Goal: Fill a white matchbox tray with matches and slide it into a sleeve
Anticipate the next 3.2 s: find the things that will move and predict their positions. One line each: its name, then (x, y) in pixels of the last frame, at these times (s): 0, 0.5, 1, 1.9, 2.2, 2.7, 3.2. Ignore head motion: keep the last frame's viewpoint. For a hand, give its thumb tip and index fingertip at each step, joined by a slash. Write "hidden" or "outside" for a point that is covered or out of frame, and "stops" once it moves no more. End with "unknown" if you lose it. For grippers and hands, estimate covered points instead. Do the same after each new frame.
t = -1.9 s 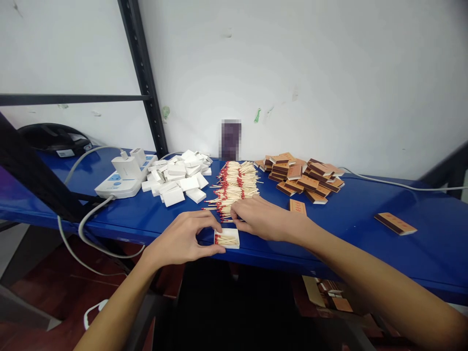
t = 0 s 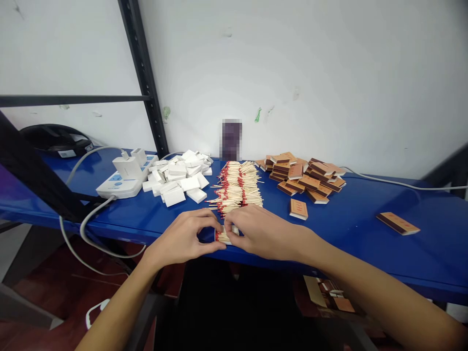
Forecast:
white matchbox tray: (227, 236) (232, 234) (253, 240) (250, 238) stops
small bunch of red-tipped matches: hidden (255, 216) (254, 214) (249, 232) (248, 233) stops
left hand: (226, 247)/(222, 237) (231, 244)/(227, 234) (252, 250)/(246, 235) (248, 248)/(243, 230) (248, 249)/(243, 232) (249, 248)/(244, 232) (250, 248)/(246, 236)
right hand: (228, 233)/(231, 239) (267, 217)/(265, 216) (260, 211)/(258, 214) (254, 232)/(257, 235) (253, 231)/(258, 236) (253, 232)/(257, 237) (278, 226)/(278, 231)

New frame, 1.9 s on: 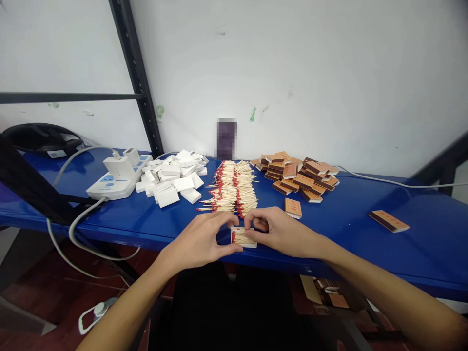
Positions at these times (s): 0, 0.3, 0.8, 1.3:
right hand: (247, 232)/(251, 235) (247, 231)/(252, 235) (247, 232)/(251, 237) (272, 226)/(272, 230)

